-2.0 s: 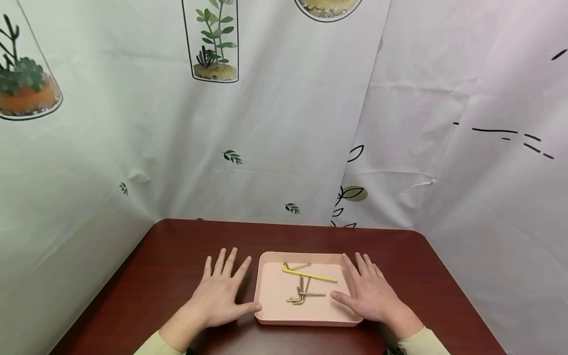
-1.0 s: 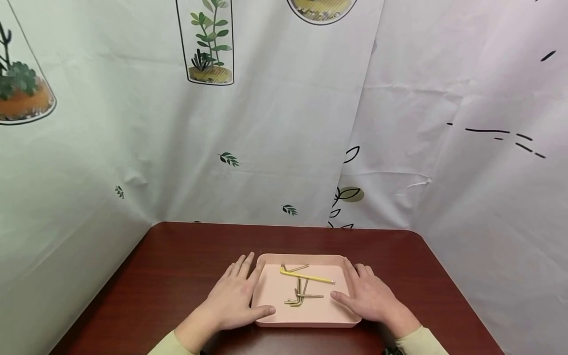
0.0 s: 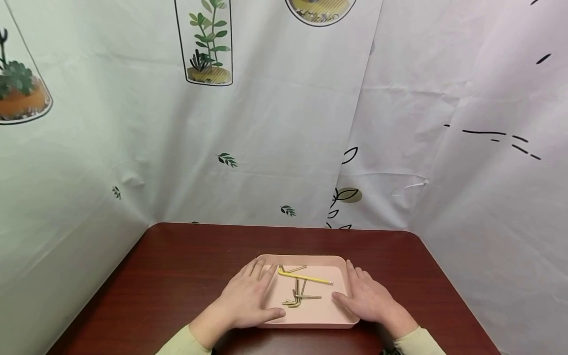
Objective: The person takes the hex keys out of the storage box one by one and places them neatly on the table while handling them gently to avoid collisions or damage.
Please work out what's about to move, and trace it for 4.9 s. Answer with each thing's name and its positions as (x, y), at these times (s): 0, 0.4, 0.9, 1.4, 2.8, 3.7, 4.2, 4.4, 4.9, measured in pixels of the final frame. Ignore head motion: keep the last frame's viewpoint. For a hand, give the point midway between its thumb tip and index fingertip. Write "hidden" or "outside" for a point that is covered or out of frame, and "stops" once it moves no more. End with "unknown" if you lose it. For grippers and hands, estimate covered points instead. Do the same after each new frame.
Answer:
left hand: (276, 290) (278, 289) (280, 288) (283, 289) (290, 287) (300, 289) (303, 291) (302, 293) (299, 297)

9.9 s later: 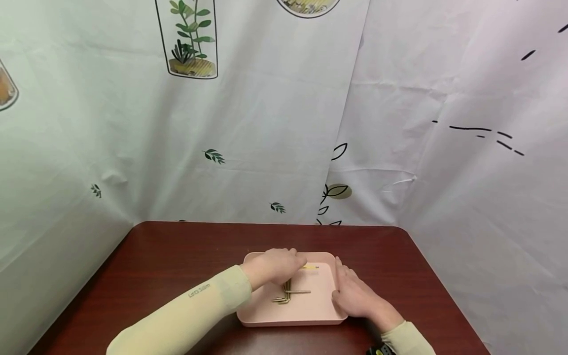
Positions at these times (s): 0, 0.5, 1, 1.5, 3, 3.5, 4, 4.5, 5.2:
yellow pencil: (306, 267) (303, 262) (298, 261) (289, 252) (254, 246) (246, 247) (243, 249) (241, 251) (237, 253)
left hand: (292, 273) (292, 267) (287, 266) (276, 263) (243, 258) (236, 258) (231, 260) (229, 261) (225, 263)

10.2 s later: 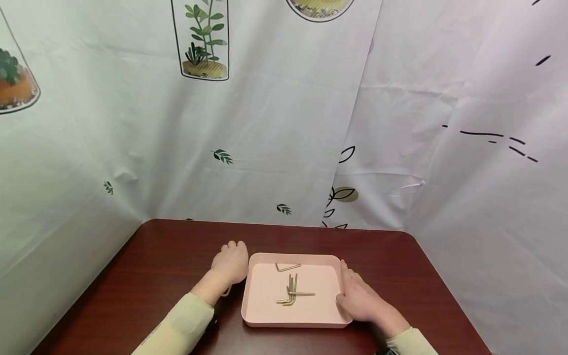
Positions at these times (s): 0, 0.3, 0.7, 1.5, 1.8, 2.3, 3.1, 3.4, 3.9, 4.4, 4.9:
left hand: (237, 258) (239, 255) (243, 255) (263, 261) (267, 261) (275, 266) (286, 274) (287, 276) (285, 283) stops

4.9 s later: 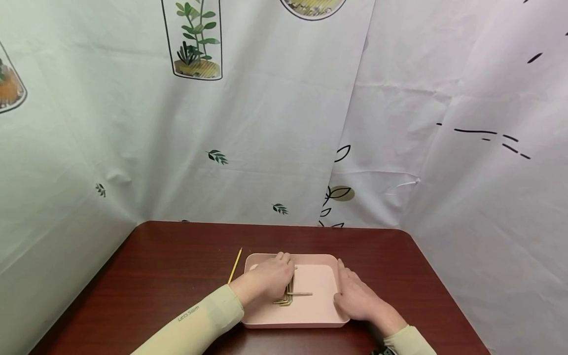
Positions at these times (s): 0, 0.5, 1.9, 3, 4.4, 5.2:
left hand: (281, 283) (281, 284) (281, 283) (280, 282) (274, 265) (260, 259)

